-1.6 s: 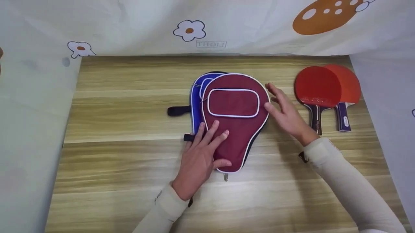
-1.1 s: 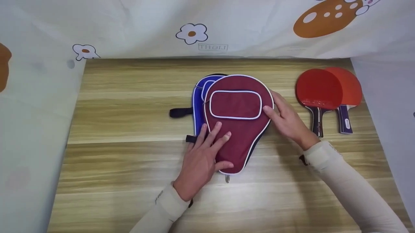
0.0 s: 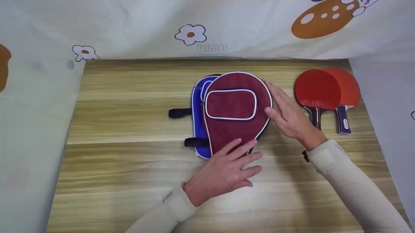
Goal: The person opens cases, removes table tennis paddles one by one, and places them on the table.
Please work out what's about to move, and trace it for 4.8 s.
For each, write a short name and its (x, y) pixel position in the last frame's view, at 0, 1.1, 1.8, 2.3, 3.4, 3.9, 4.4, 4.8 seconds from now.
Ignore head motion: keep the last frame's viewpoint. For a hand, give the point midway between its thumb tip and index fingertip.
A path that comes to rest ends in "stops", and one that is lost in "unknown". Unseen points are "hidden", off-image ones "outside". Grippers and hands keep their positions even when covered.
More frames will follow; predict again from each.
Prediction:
maroon paddle case with black lining: (236, 118) (234, 116) (228, 114) (222, 108) (212, 100) (196, 100) (187, 103) (192, 107)
blue paddle case with white trim: (198, 104) (198, 104) (192, 101) (190, 100) (186, 99) (212, 69) stops
red paddle with dark striped handle: hidden hidden (250, 129) (248, 124) (237, 119) stops
left hand: (253, 178) (245, 161) (238, 147) (232, 139) (209, 123) (178, 117) (146, 110) (161, 124)
right hand: (263, 96) (262, 96) (252, 111) (247, 113) stops

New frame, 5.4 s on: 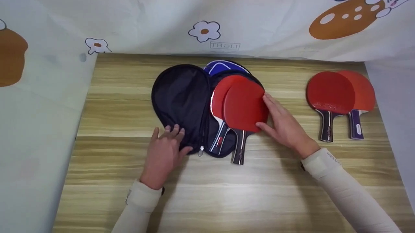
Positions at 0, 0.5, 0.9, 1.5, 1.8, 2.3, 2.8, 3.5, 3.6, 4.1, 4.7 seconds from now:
red paddle with dark striped handle: (245, 115) (247, 116) (247, 116) (247, 117) (249, 117) (255, 116) (269, 114) (310, 98) (328, 96) (351, 108) (349, 119)
right hand: (257, 112) (258, 131) (243, 151) (234, 152) (239, 153) (254, 152) (277, 143) (319, 132) (334, 130) (352, 137) (351, 147)

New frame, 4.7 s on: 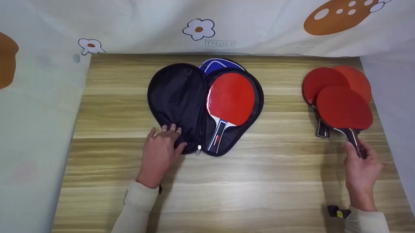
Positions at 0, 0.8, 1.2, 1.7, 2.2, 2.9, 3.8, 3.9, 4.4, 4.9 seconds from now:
red paddle with dark striped handle: (346, 115) (340, 116) (337, 117) (342, 125) stops
bright red paddle with blue-and-white handle: (228, 106) (228, 106) (228, 106) (228, 106) (228, 106) (229, 106) (246, 105) (247, 105) (252, 106) (284, 89)
right hand: (348, 142) (341, 147) (345, 137) (288, 121) (229, 136) (216, 141) (248, 136) (250, 135) (261, 133) (290, 123)

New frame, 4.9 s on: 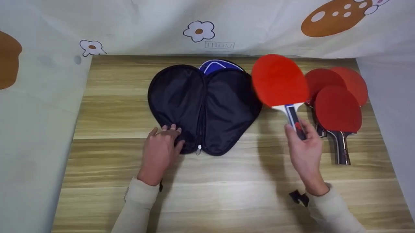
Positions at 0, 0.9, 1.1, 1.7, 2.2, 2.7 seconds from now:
bright red paddle with blue-and-white handle: (282, 89) (337, 105) (337, 106) (333, 108) stops
right hand: (288, 123) (335, 131) (334, 132) (326, 137) (330, 138) (329, 130)

